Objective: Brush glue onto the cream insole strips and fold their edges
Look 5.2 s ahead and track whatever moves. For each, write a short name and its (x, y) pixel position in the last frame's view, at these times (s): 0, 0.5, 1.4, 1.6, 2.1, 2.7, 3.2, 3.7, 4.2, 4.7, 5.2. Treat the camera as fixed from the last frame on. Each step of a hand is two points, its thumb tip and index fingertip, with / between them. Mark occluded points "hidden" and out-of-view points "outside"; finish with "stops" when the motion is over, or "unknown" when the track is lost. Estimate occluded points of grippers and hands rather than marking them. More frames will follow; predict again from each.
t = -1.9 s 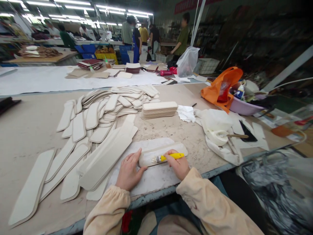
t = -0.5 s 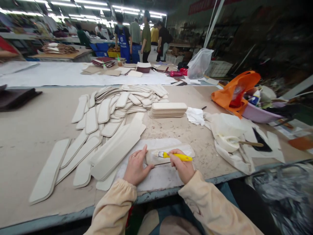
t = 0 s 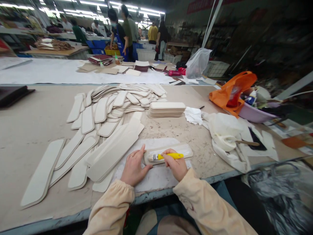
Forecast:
yellow-handled glue brush: (166, 157) (170, 157) (202, 150) (193, 160) (195, 162) (223, 158) (226, 161) (212, 165) (203, 147) (194, 142) (191, 142)
cream insole strip: (114, 153) (114, 153) (114, 153) (114, 153) (114, 153) (114, 153) (131, 144) (208, 190) (181, 158) (174, 152) (174, 152)
left hand: (151, 165)/(145, 145) (151, 165)/(146, 145) (152, 164)/(147, 146) (152, 164)/(148, 146) (153, 165)/(149, 147) (134, 159)/(128, 146) (121, 156)/(120, 149) (172, 182)/(172, 182) (150, 161)/(147, 155) (148, 154)/(143, 150) (149, 154)/(144, 151)
right hand: (166, 154)/(165, 157) (168, 154)/(168, 157) (198, 147)/(196, 150) (189, 159)/(186, 158) (191, 161)/(187, 162) (221, 155)/(216, 153) (223, 158)/(218, 156) (206, 170)/(209, 166) (197, 147)/(200, 148) (187, 143)/(191, 143) (186, 144)/(188, 143)

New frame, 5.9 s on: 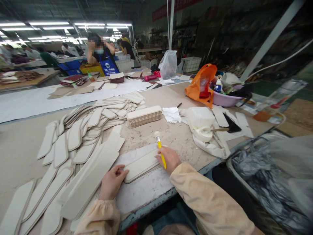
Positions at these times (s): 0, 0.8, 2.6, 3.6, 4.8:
yellow-handled glue brush: (161, 151) (172, 148) (190, 139) (187, 139) (192, 139)
cream insole strip: (142, 164) (148, 163) (192, 182) (187, 177) (187, 184)
left hand: (128, 169)/(125, 168) (129, 170)/(125, 167) (182, 200)/(180, 200) (187, 212)/(186, 200) (187, 215)/(186, 203)
right hand: (157, 158)/(158, 155) (167, 152)/(169, 150) (182, 145)/(188, 140) (180, 145)/(186, 141) (185, 144)/(190, 141)

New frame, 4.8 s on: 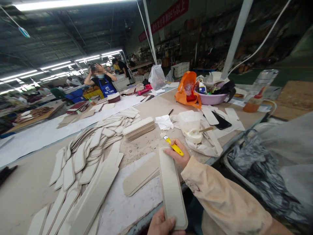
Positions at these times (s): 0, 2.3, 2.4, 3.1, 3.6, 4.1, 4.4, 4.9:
yellow-handled glue brush: (173, 145) (170, 161) (170, 162) (207, 140) (202, 132) (215, 134) (211, 132) (216, 135)
cream insole strip: (172, 187) outside outside stops
right hand: (166, 150)/(172, 147) (166, 161)/(166, 160) (166, 161)/(166, 160) (199, 138)/(198, 138) (198, 130)/(199, 135) (206, 131)/(207, 136) (204, 129)/(205, 132) (212, 130)/(210, 133)

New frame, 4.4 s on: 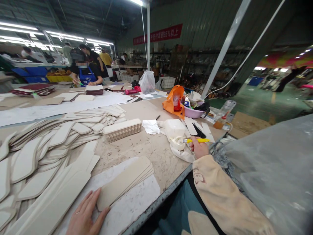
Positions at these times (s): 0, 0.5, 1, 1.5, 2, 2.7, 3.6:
yellow-handled glue brush: (197, 140) (200, 143) (165, 162) (109, 192) (124, 180) (146, 163) (141, 169)
left hand: (106, 208)/(100, 190) (106, 208)/(99, 189) (102, 213)/(87, 191) (101, 214)/(81, 192) (101, 212)/(82, 191) (100, 211)/(84, 189) (101, 210)/(89, 188)

